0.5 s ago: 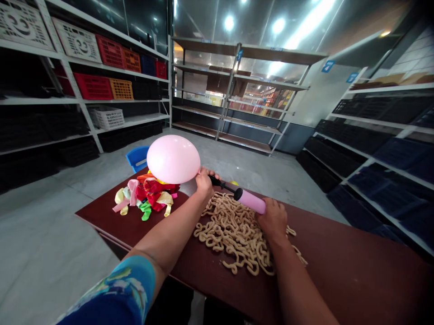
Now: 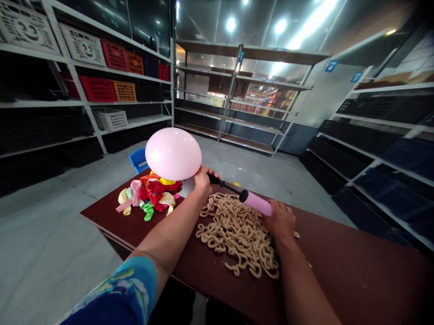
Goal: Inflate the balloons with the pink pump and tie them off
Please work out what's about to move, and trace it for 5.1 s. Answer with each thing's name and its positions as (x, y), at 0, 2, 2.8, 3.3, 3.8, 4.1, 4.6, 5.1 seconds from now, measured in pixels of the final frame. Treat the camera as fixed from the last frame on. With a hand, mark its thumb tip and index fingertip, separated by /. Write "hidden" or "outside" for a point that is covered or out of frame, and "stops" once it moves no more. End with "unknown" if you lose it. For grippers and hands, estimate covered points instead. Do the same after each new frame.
pink inflated balloon: (174, 153) (204, 152) (267, 180) (318, 199) (300, 188) (216, 151) (249, 170) (262, 175)
pink hand pump with black nozzle: (251, 200) (293, 241) stops
short tan rope piece: hidden hidden hidden hidden hidden hidden (248, 202) (260, 200)
left hand: (205, 164)/(207, 172) (223, 175)/(226, 184) (257, 226)/(250, 229) (267, 216)/(259, 222) (249, 192)/(245, 196) (228, 174)/(229, 177) (239, 182)/(240, 187) (246, 193)/(246, 200)
right hand: (267, 211)/(268, 203) (259, 215)/(268, 204) unknown

